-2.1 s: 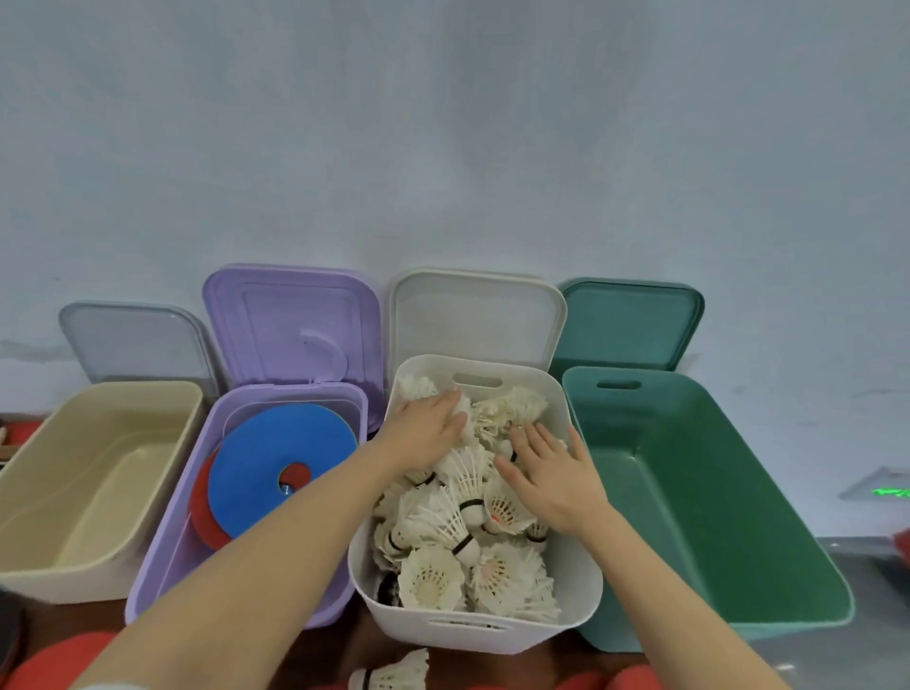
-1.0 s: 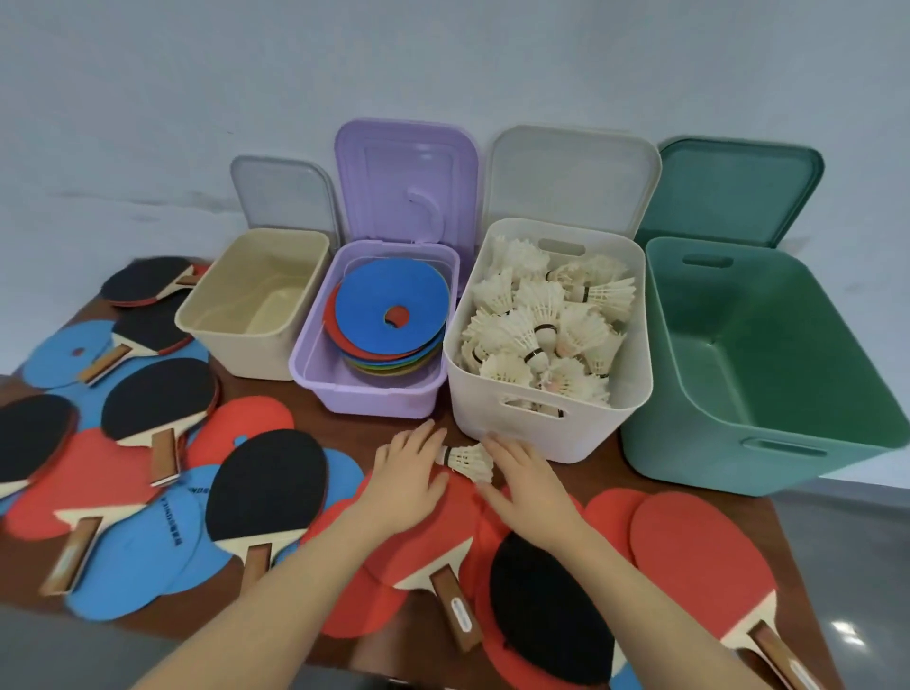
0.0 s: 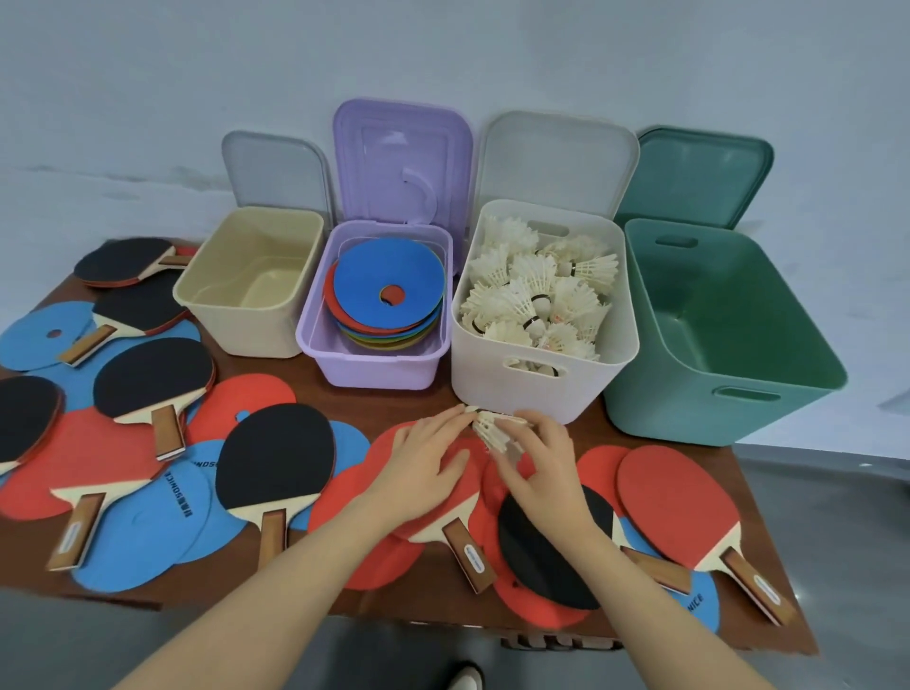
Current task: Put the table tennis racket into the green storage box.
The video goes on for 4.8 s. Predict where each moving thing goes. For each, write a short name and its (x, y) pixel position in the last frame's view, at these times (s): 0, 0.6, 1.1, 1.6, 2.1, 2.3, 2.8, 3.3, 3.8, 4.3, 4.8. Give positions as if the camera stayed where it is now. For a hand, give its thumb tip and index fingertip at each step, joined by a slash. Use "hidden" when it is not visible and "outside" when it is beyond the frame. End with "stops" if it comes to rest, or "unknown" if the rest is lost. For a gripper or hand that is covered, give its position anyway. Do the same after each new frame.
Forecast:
white feather shuttlecock: (496, 431) (601, 327) hidden hidden hidden hidden hidden hidden hidden hidden hidden
black-faced table tennis racket: (547, 555) (547, 555) (547, 555) (547, 555) (570, 537) (570, 537) (617, 523) (597, 522) (566, 495) (539, 499) (541, 496)
red-faced table tennis racket: (437, 495) (437, 495) (437, 495) (437, 495) (437, 495) (437, 495) (437, 495) (437, 495) (429, 475) (417, 485) (419, 484)
left hand: (465, 446)/(478, 402) (505, 363)/(504, 311) (503, 349)/(500, 306) (565, 468)/(559, 415) (546, 554)/(521, 495) (549, 555)/(525, 494) (593, 528)/(568, 463) (570, 518)/(553, 463) (487, 516)/(452, 464) (461, 538)/(412, 479) (459, 523)/(415, 470)
right hand: (496, 448)/(496, 419) (585, 340)/(595, 320) (601, 347)/(602, 326) (640, 502)/(632, 461) (614, 600)/(604, 508) (599, 604)/(594, 500) (629, 599)/(646, 497) (593, 603)/(613, 499) (551, 554)/(585, 480) (519, 563)/(559, 492) (524, 555)/(554, 476)

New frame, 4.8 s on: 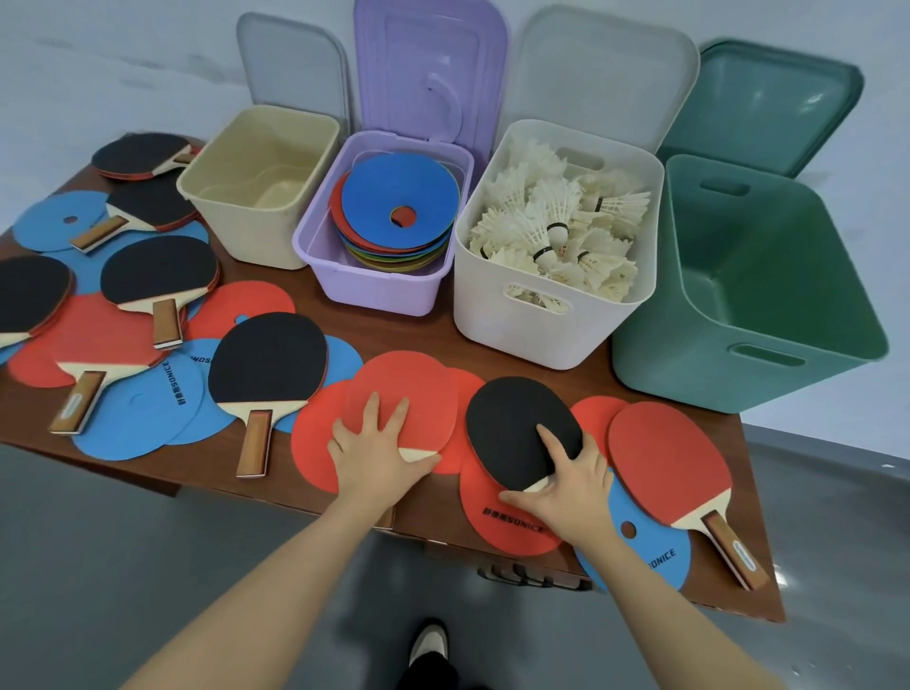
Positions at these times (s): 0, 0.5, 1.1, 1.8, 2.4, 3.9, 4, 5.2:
black-faced table tennis racket: (523, 434) (605, 440) (883, 310) (749, 231) (719, 266) (719, 266) (719, 266) hidden
red-faced table tennis racket: (402, 407) (450, 368) (693, 207) (688, 106) (764, 159) (741, 302) stops
red-faced table tennis racket: (671, 465) (671, 465) (671, 465) (671, 465) (671, 465) (671, 465) (671, 465) (675, 438)
left hand: (438, 450)/(401, 394) (495, 441)/(447, 365) (736, 310)/(671, 209) (711, 173)/(675, 115) (794, 217)/(764, 154) (682, 333)/(676, 300) (670, 367)/(674, 329) (677, 458)/(660, 402)
right hand: (498, 487)/(541, 418) (568, 518)/(609, 428) (753, 382)/(858, 296) (699, 287)/(753, 237) (847, 183)/(830, 155) (770, 347)/(758, 317) (750, 382)/(740, 355) (679, 513)/(693, 445)

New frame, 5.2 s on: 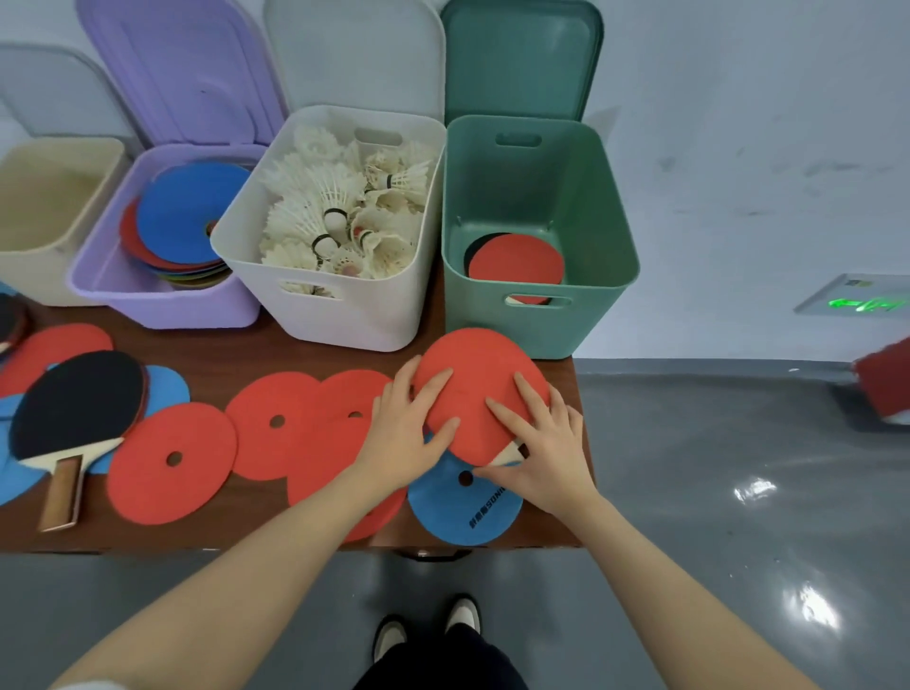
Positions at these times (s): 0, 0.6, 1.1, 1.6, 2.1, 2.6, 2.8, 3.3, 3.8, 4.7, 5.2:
red-faced table tennis racket: (481, 396) (458, 285) (524, 153) (508, 227) (485, 247) stops
black-faced table tennis racket: (78, 408) (78, 408) (78, 408) (78, 408) (78, 408) (78, 408) (78, 408) (74, 403) (110, 397) (69, 378) (72, 374)
black-faced table tennis racket: hidden outside outside outside outside outside outside outside outside (3, 340) (14, 344)
left hand: (458, 417)/(449, 366) (396, 316)/(390, 256) (487, 155)/(483, 106) (485, 178)/(488, 157) (355, 169)/(362, 141) (59, 273)/(93, 259) (33, 343)/(51, 321) (35, 423)/(35, 388) (38, 424)/(75, 403) outside outside
right hand: (470, 469)/(487, 400) (417, 377)/(447, 291) (500, 216)/(531, 149) (505, 240)/(516, 199) (416, 189)/(428, 172) (134, 259)/(152, 244) (71, 332)/(100, 310) (31, 455)/(91, 399) (59, 476)/(108, 393) outside/(82, 389) outside/(78, 370)

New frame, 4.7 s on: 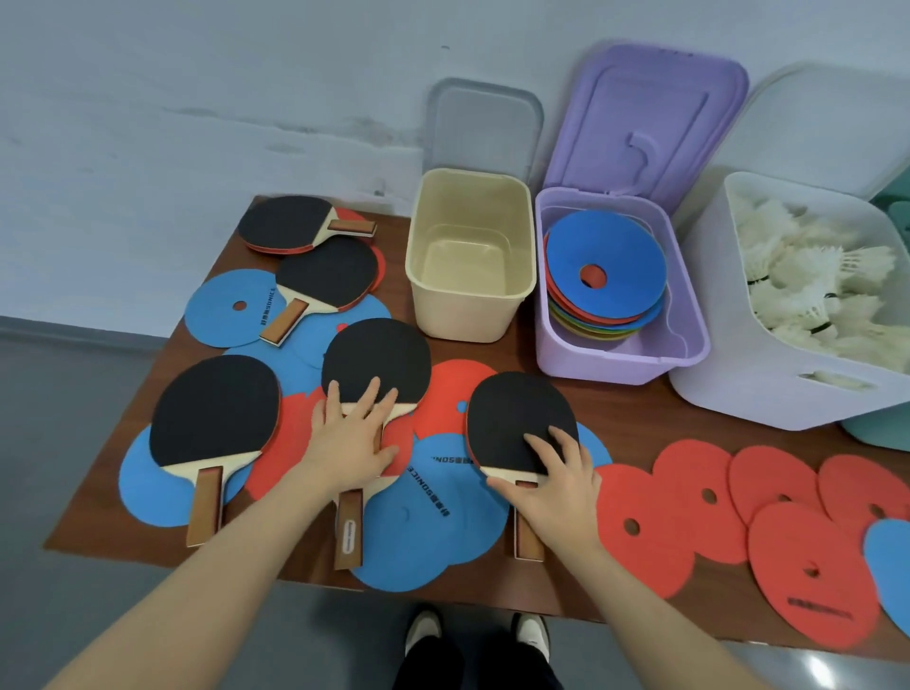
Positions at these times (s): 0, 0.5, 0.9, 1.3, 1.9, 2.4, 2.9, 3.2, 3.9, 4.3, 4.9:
black-faced table tennis racket: (520, 427) (506, 420) (517, 424) (615, 453) outside outside outside outside hidden hidden hidden
black-faced table tennis racket: (375, 364) (375, 367) (382, 375) (453, 394) (736, 354) (902, 200) outside outside outside outside outside
left hand: (401, 441)/(394, 383) (414, 406)/(373, 357) (417, 422)/(380, 375) (505, 471)/(455, 406) (841, 482)/(746, 381) outside/(887, 209) outside outside outside outside outside
right hand: (491, 477)/(525, 438) (462, 470)/(511, 416) (479, 471)/(523, 422) (590, 533)/(621, 467) (908, 525)/outside outside outside outside outside outside outside

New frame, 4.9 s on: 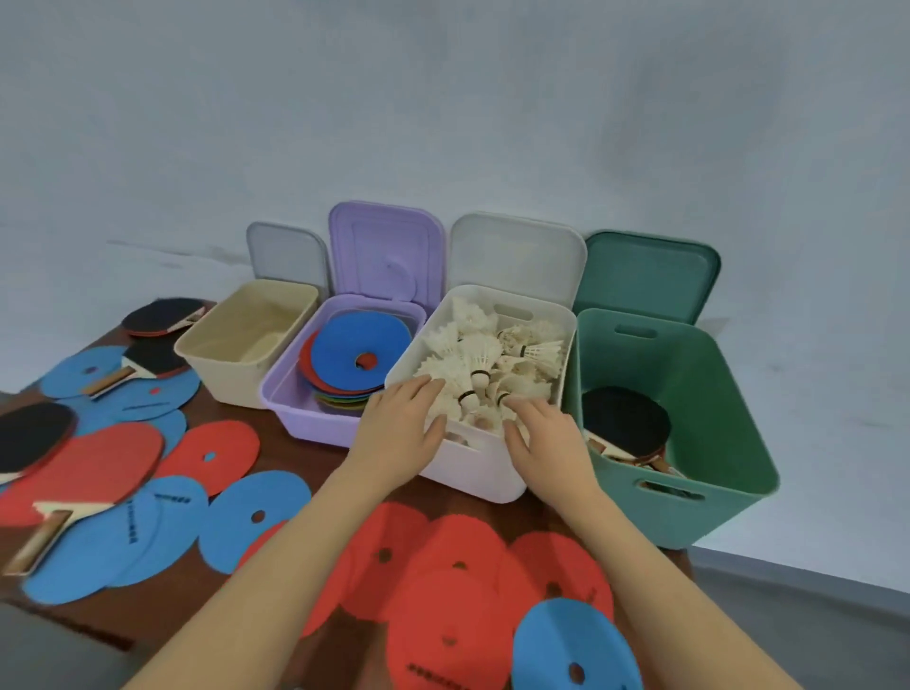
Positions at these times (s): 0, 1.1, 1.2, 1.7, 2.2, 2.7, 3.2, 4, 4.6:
red-faced table tennis racket: (97, 469) (97, 469) (97, 469) (94, 465) (99, 468) (159, 463) (175, 461) (178, 433) (333, 375)
black-faced table tennis racket: (28, 438) (28, 438) (28, 438) (22, 448) (28, 451) (93, 448) (98, 448) (70, 392) (191, 331)
left hand: (443, 415)/(441, 380) (158, 442)/(163, 416) (140, 441)/(145, 419) (34, 455)/(40, 427) (12, 477)/(17, 427) (63, 483)/(91, 433) (79, 492)/(92, 433) (66, 452)/(73, 397) (209, 402)/(215, 343)
right hand: (508, 420)/(503, 401) (213, 455)/(217, 443) (197, 452)/(200, 440) (60, 475)/(119, 449) (21, 507)/(106, 452) (79, 500)/(169, 464) (101, 497)/(182, 465) (109, 487)/(184, 440) (273, 438)/(343, 388)

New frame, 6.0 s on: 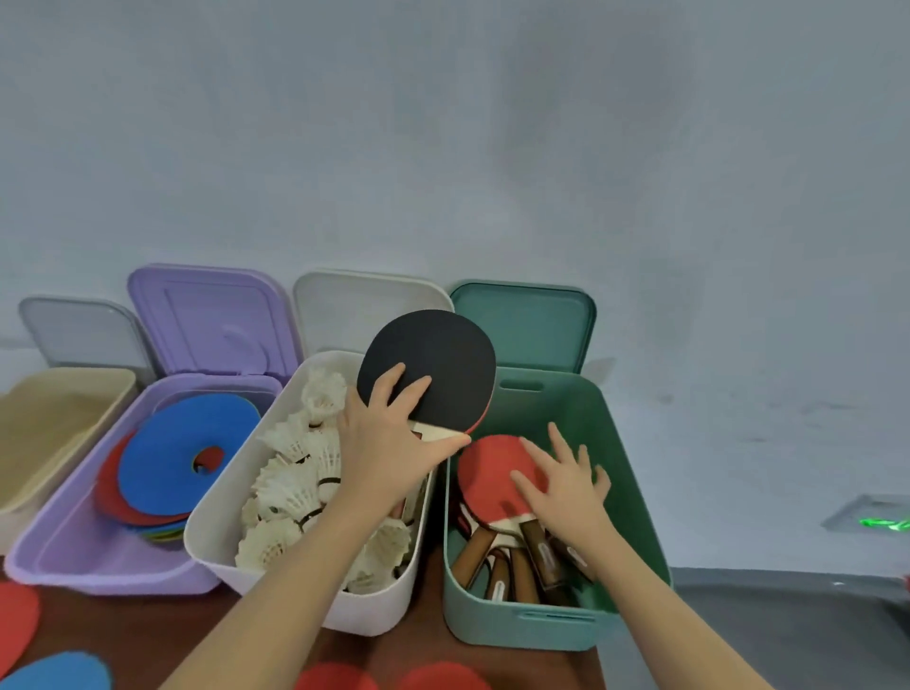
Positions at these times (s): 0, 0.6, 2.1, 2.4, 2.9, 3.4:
black-faced table tennis racket: (428, 373) (542, 454) (310, 566) hidden hidden hidden
left hand: (467, 436)/(426, 378) (557, 493)/(520, 428) outside outside outside outside
right hand: (512, 470)/(521, 433) (576, 468)/(562, 441) (50, 612)/(70, 577) outside/(3, 524) outside outside

